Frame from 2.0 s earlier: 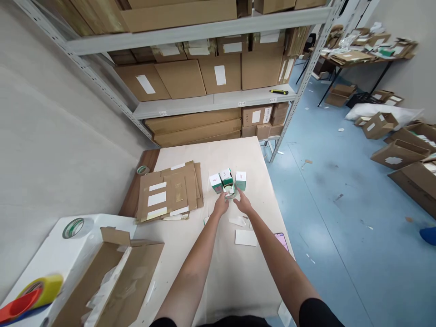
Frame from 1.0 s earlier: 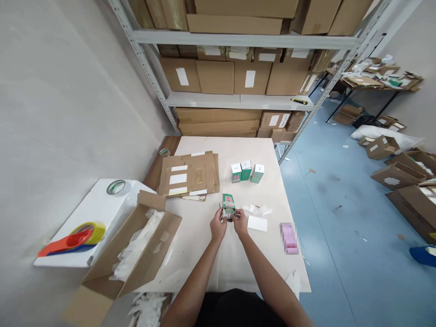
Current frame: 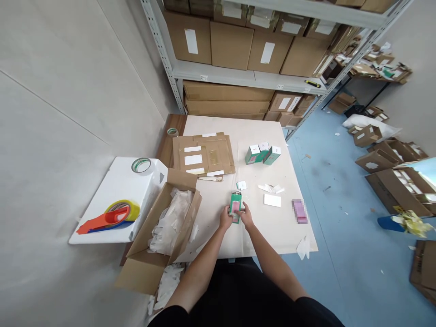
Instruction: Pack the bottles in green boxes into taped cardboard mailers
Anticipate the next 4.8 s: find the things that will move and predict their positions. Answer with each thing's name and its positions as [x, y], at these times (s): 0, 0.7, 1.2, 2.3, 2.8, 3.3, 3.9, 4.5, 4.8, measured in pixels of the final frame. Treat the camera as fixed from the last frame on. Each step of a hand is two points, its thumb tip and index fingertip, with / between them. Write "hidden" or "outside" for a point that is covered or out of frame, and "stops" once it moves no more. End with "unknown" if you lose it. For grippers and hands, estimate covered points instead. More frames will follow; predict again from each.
light green bottle with metal lid: hidden hidden hidden [232, 211] [238, 202] [247, 204] [260, 213] [277, 210] [272, 207]
right hand: [237, 211]/[241, 203] [234, 214]/[238, 205] [240, 211]/[241, 206] [230, 215]/[234, 211] [242, 199]/[243, 184] [253, 196]/[255, 172] [274, 214]/[269, 180] [280, 230]/[280, 185] [272, 226]/[283, 181]

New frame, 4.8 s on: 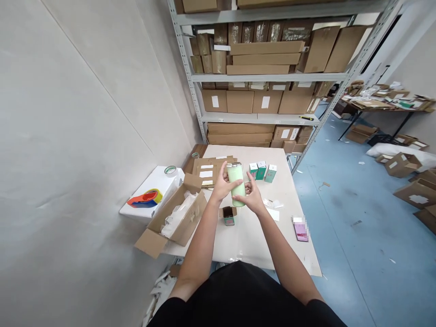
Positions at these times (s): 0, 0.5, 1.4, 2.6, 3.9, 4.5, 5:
light green bottle with metal lid: [236, 184] [238, 182] [241, 181] [238, 187] [226, 206] [227, 213] hidden
left hand: [242, 181]/[225, 161] [242, 176]/[225, 159] [245, 178]/[228, 158] [240, 180]/[229, 163] [228, 211]/[225, 201] [220, 210]/[219, 207] [224, 210]/[224, 206]
right hand: [234, 196]/[249, 171] [235, 194]/[247, 170] [237, 191]/[253, 170] [235, 196]/[249, 175] [232, 209]/[235, 214] [232, 208]/[234, 212] [228, 208]/[230, 208]

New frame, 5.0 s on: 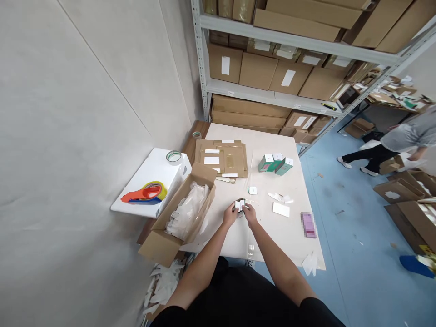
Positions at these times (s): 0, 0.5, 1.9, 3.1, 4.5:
green product box: [239, 207] [231, 195] stops
orange and blue tape dispenser: [145, 193] [145, 193] [145, 193] [152, 189] [299, 241]
left hand: [239, 208]/[238, 202] [231, 195]/[229, 190] [217, 216]/[212, 206] [111, 237]/[110, 227] [266, 203]/[259, 195]

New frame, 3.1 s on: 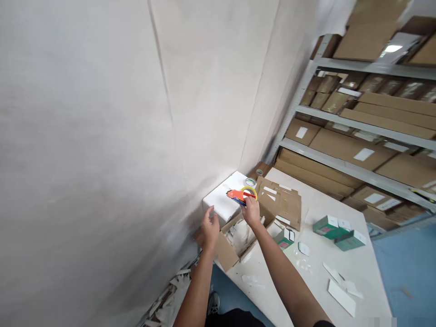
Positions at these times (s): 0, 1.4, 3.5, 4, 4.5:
orange and blue tape dispenser: [242, 195] outside hidden hidden outside
cardboard mailer with white labels: [274, 199] [274, 199] [274, 196] [296, 189] [327, 208]
left hand: [215, 213]/[215, 207] [340, 259]/[330, 248] [265, 194]/[264, 192] [286, 183]/[283, 182] [311, 200]/[307, 194]
right hand: [243, 206]/[242, 202] outside/[362, 325] [280, 218]/[277, 212] [304, 206]/[305, 206] [352, 228]/[356, 228]

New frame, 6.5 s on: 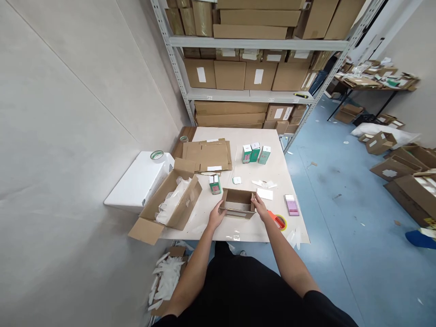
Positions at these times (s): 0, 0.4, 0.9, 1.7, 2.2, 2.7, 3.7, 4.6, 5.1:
orange and blue tape dispenser: [277, 221] [277, 221] [277, 221] [277, 221] [277, 221] [274, 220] [267, 194] [266, 200] [270, 205]
cardboard mailer with white labels: [238, 203] [239, 205] [239, 204] [238, 205] [238, 205] [238, 205] [238, 206] [244, 211] [247, 213]
left hand: [225, 210]/[223, 200] [227, 212]/[225, 205] [228, 208]/[225, 203] [234, 209]/[228, 200] [235, 205]/[227, 198] unknown

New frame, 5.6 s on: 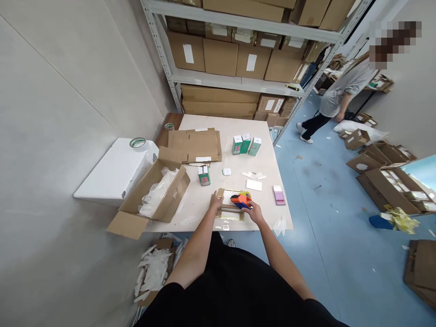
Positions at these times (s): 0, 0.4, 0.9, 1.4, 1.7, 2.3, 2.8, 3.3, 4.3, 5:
orange and blue tape dispenser: [241, 201] [241, 201] [240, 201] [235, 199] [233, 197] [228, 197] [227, 197] [241, 198] [259, 202] [265, 199]
left hand: [224, 197]/[217, 190] [230, 196]/[231, 187] [234, 192]/[232, 188] [222, 192]/[222, 193] [216, 195]/[217, 195] [213, 199]/[213, 198] [221, 205]/[218, 192] [220, 201]/[217, 192] [222, 196]/[219, 190] [222, 196]/[220, 189]
right hand: [243, 207]/[245, 207] [242, 209]/[246, 208] [243, 208]/[245, 207] [239, 199]/[240, 198] [236, 195]/[238, 197] [228, 195]/[233, 196] [226, 195]/[232, 195] [240, 197]/[246, 196] [259, 199]/[265, 200] [266, 198]/[272, 198]

